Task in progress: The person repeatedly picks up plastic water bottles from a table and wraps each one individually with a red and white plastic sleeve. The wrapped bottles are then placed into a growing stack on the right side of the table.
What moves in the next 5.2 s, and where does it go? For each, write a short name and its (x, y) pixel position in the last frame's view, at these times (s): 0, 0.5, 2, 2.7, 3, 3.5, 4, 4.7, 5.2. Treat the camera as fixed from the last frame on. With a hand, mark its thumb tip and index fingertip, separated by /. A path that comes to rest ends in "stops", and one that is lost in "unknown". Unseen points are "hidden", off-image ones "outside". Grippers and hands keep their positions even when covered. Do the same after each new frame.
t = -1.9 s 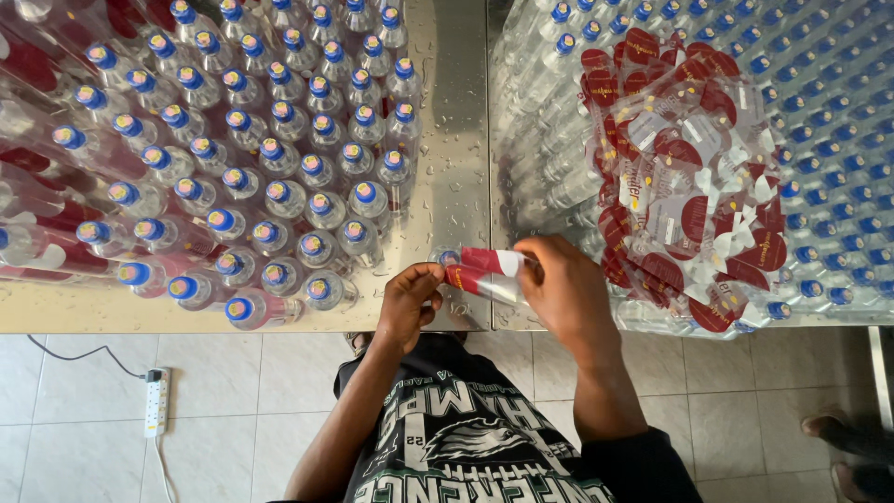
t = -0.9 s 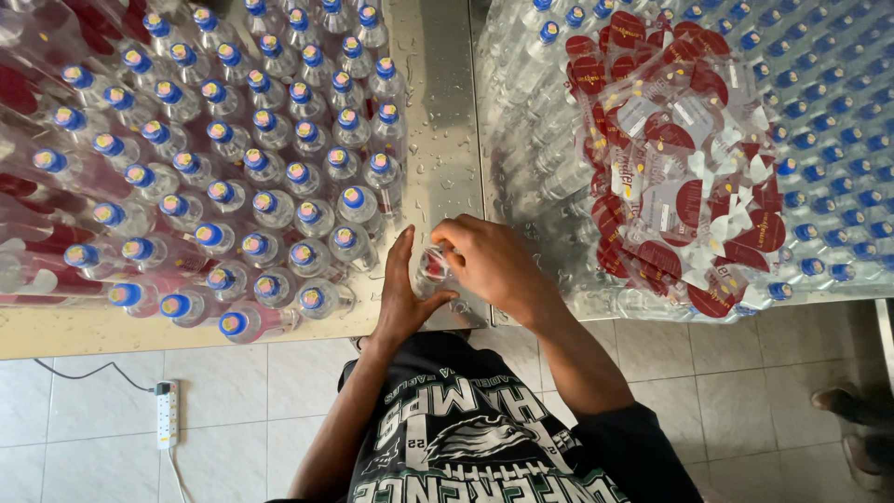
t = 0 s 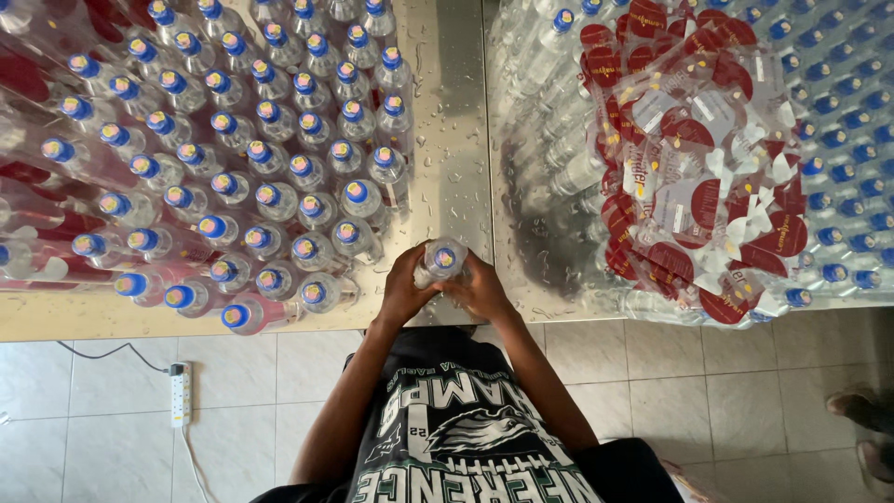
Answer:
clear water bottle with blue cap: (441, 261) (442, 265) (362, 279) stops
red and white plastic sleeve: (439, 265) (439, 271) (370, 281) stops
clear water bottle with blue cap: hidden hidden (560, 41) (493, 239) stops
red and white plastic sleeve: hidden hidden hidden (689, 209) (716, 214) (519, 259) (518, 294) (544, 268) (556, 283)
left hand: (453, 285)/(428, 242) (451, 285)/(431, 244) (574, 64)/(547, 11) (502, 259)/(485, 214) (511, 268)/(478, 214) (498, 262)/(494, 248) (479, 274)/(464, 229) (496, 259)/(489, 258) (499, 258)/(501, 261)
right hand: (432, 289)/(442, 253) (433, 288)/(443, 265) (596, 370)/(595, 362) (650, 218)/(686, 196) (695, 209)/(705, 200) (559, 300)/(557, 286) (567, 308)/(564, 298) (599, 282)/(593, 272) (596, 288)/(598, 268)

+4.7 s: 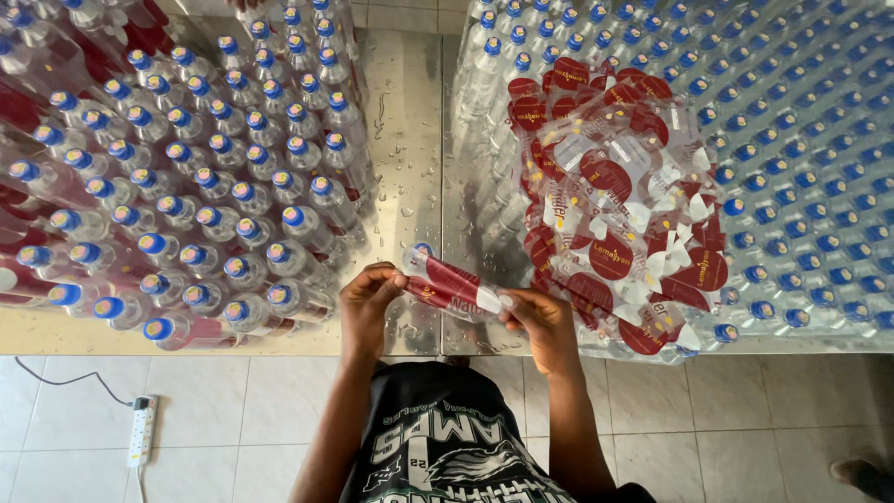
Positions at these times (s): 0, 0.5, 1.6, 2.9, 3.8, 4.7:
red and white plastic sleeve: (454, 288) (463, 303) (422, 254) stops
left hand: (405, 277)/(400, 277) (413, 278)/(416, 282) (428, 282)/(412, 230) (418, 281)/(410, 240) (415, 278)/(408, 240) (416, 271)/(410, 234)
right hand: (509, 304)/(505, 295) (499, 308)/(498, 287) (421, 298)/(436, 215) (415, 286)/(440, 240) (410, 285)/(439, 241) (427, 275)/(448, 241)

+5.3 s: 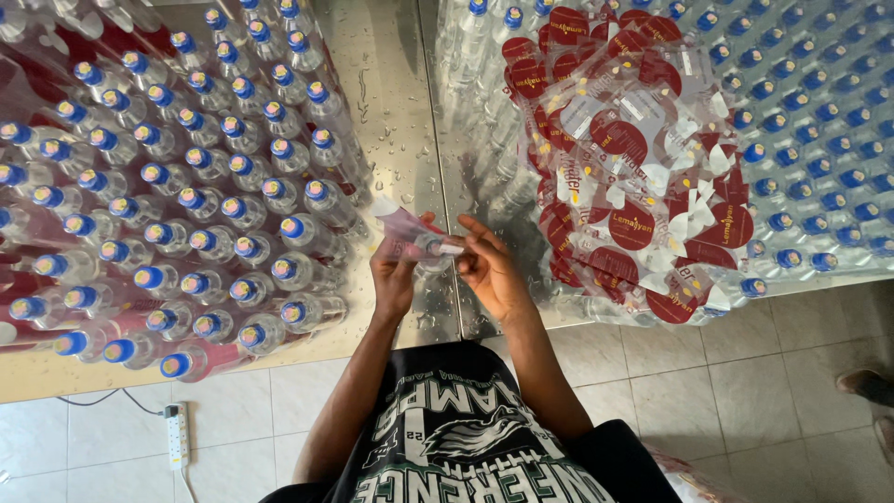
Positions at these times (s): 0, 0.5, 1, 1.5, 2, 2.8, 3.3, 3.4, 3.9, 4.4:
clear water bottle with blue cap: (433, 253) (433, 253) (438, 254) (435, 259) (431, 262) (435, 261) (435, 260) (434, 260) (395, 261) (344, 270)
red and white plastic sleeve: (415, 235) (448, 248) (442, 245) (435, 266) (426, 269) (438, 269) (438, 267) (438, 269) (404, 270) (357, 275)
left hand: (427, 241)/(429, 239) (433, 257)/(430, 227) (435, 277)/(424, 232) (435, 282)/(423, 242) (423, 288)/(413, 250) (423, 260)/(421, 234) (422, 258)/(422, 235) (421, 257)/(422, 234) (378, 288)/(353, 257) (492, 278)/(498, 248)
right hand: (471, 239)/(462, 220) (451, 260)/(462, 228) (432, 285)/(440, 240) (421, 287)/(433, 260) (421, 288)/(426, 263) (420, 283)/(428, 257) (423, 283)/(432, 253) (421, 282)/(429, 253) (374, 283)/(383, 243) (396, 298)/(405, 255)

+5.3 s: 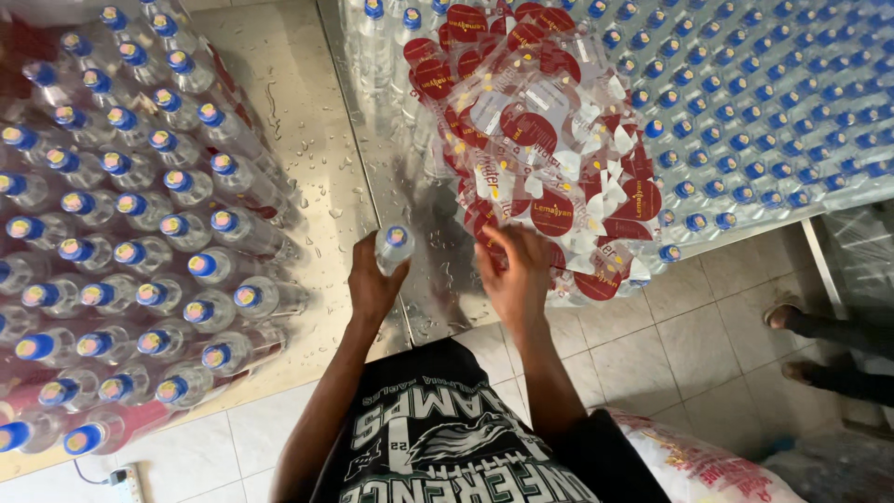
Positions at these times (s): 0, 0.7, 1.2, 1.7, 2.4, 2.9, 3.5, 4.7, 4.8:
clear water bottle with blue cap: (394, 247) (362, 297) (359, 294) (359, 294) (359, 294) (359, 294) (359, 294) (362, 285) (366, 283)
red and white plastic sleeve: hidden (488, 229) (460, 285) (402, 299) (401, 339) (421, 328) (426, 326) (356, 278) (360, 279)
left hand: (408, 263)/(378, 233) (375, 317)/(347, 282) (412, 295)/(448, 278) (371, 311)/(374, 287) (341, 323)/(340, 323) (375, 332)/(352, 306) (393, 317)/(376, 299) (386, 311)/(330, 245) (387, 305)/(340, 249)
right hand: (478, 244)/(485, 227) (469, 225)/(490, 228) (451, 315)/(464, 309) (467, 287)/(463, 258) (458, 331)/(451, 327) (462, 334)/(463, 324) (481, 328)/(484, 320) (367, 268)/(366, 259) (377, 272)/(379, 246)

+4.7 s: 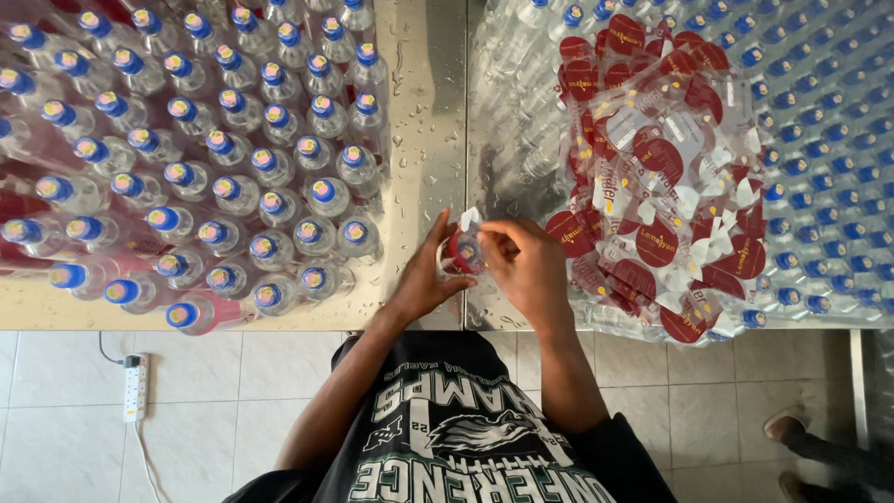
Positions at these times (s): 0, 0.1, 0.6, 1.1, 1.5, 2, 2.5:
clear water bottle with blue cap: (465, 253) (464, 252) (457, 260) (418, 227) (367, 208) (372, 202) (372, 202)
red and white plastic sleeve: (465, 245) (465, 246) (449, 263) (418, 241) (375, 219) (375, 210) (375, 210)
clear water bottle with blue cap: hidden hidden hidden hidden hidden (525, 29) (510, 68)
left hand: (477, 285)/(444, 207) (474, 279)/(446, 213) (455, 280)/(443, 238) (419, 287)/(401, 261) (411, 287)/(407, 273) (522, 62)/(495, 19) (526, 84)/(504, 49)
right hand: (481, 238)/(484, 229) (491, 244)/(499, 221) (439, 282)/(459, 254) (403, 252)/(423, 223) (376, 234)/(384, 201) (490, 335)/(489, 316) (600, 331)/(602, 312)

